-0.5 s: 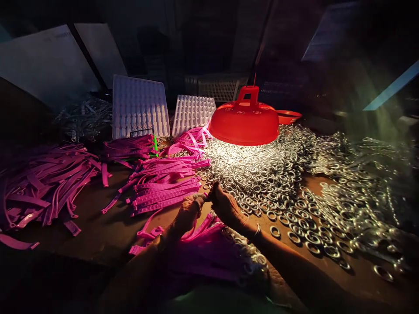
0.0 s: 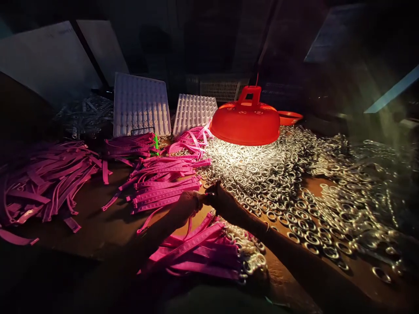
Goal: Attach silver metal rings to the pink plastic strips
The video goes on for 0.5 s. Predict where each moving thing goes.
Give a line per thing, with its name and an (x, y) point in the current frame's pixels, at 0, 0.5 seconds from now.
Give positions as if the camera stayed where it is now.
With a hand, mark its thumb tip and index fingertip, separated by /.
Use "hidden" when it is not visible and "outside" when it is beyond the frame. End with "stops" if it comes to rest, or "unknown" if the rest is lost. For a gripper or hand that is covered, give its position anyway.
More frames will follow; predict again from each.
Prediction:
pink plastic strip: (189, 228) (212, 261)
left hand: (207, 198)/(205, 203) (225, 244)/(221, 259)

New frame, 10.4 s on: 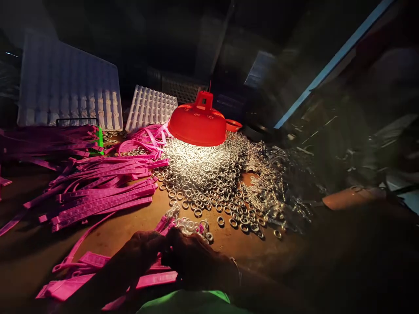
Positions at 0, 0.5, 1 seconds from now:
pink plastic strip: (158, 264) (157, 272) (169, 260)
left hand: (169, 237)/(165, 256) (168, 243)/(166, 264) (170, 265)/(171, 278)

